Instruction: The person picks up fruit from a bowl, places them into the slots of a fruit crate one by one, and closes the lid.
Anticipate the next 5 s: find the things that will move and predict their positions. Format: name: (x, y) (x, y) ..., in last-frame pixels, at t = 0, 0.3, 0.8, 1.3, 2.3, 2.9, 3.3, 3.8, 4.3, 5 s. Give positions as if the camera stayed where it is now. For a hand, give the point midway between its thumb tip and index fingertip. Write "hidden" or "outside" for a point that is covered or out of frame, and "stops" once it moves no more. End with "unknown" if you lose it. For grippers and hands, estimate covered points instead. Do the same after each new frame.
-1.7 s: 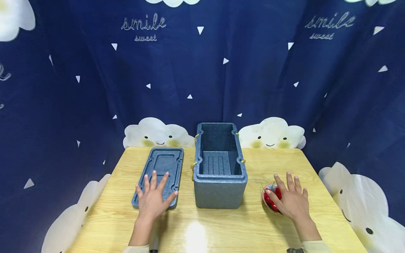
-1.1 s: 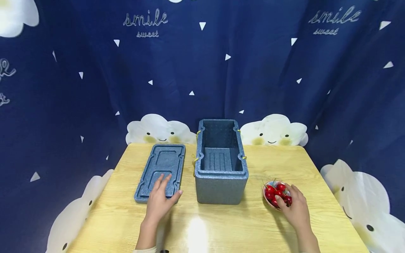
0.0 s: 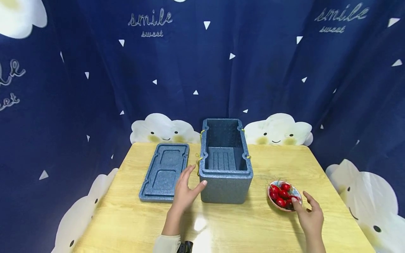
red cherry with stem: (295, 200) (295, 200) (295, 200) (295, 200) (293, 200) (291, 196) (286, 188) (273, 176) (262, 167) (255, 153)
left hand: (202, 173) (204, 171) (207, 168) (208, 165) (212, 163) stops
right hand: (300, 195) (299, 197) (296, 200) (291, 201) (294, 200) (293, 194) (288, 186) (274, 175) (263, 166) (256, 153)

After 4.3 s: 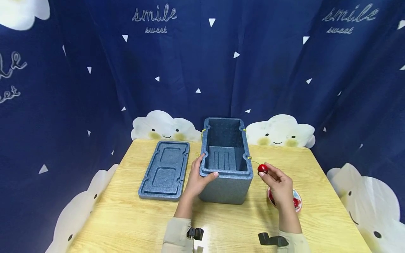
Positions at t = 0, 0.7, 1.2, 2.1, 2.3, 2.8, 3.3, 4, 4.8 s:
red cherry with stem: (263, 169) (256, 154) (247, 147) (238, 146) (236, 145) (233, 144) (232, 142) (228, 145) hidden
right hand: (264, 167) (258, 154) (249, 148) (239, 146) (238, 146) (235, 144) (234, 143) (231, 146) (233, 142)

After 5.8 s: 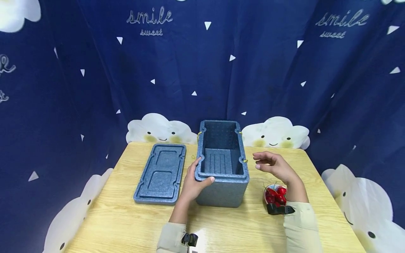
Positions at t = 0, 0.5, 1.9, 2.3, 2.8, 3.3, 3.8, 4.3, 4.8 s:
red cherry with stem: hidden (289, 204) (289, 204) (289, 204) (289, 204) (286, 203) (285, 202) (286, 202) (288, 196)
right hand: (256, 161) (272, 175) (289, 198) (286, 197) (284, 197) (284, 197) (283, 197) (284, 197) (289, 194)

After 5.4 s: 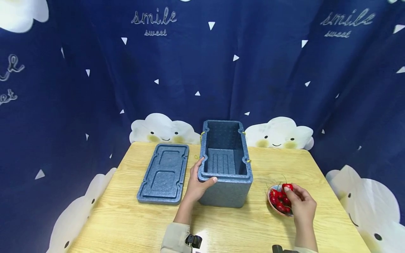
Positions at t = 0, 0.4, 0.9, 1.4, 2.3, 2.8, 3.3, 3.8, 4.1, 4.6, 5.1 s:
red cherry with stem: (287, 188) (282, 178) (273, 164) (264, 152) (239, 142) (229, 144) (225, 148) (225, 149) (220, 163) hidden hidden
right hand: (290, 186) (286, 177) (278, 165) (266, 150) (240, 141) (230, 144) (226, 147) (225, 148) (225, 145) (239, 149) (258, 165)

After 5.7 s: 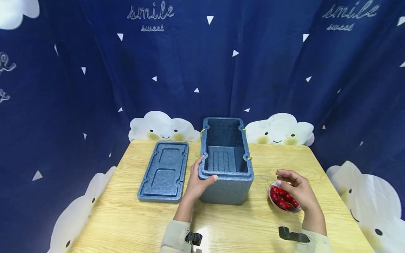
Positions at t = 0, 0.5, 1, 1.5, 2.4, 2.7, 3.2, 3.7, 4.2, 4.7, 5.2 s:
red cherry with stem: (282, 204) (282, 204) (282, 204) (282, 204) (281, 199) (281, 198) (280, 194) (282, 183) (277, 169) (274, 157) (263, 144)
right hand: (279, 177) (285, 186) (286, 194) (282, 194) (276, 196) (276, 196) (280, 191) (284, 183) (279, 169) (275, 157) (265, 144)

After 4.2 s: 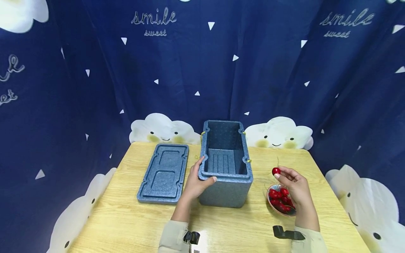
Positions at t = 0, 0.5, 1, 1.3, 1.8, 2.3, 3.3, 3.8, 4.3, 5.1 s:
red cherry with stem: (276, 171) (272, 159) (262, 146) (249, 139) (237, 138) (231, 148) (224, 155) hidden hidden hidden
right hand: (278, 171) (274, 159) (264, 146) (251, 140) (239, 139) (232, 147) (227, 151) (235, 149) (256, 164) (274, 184)

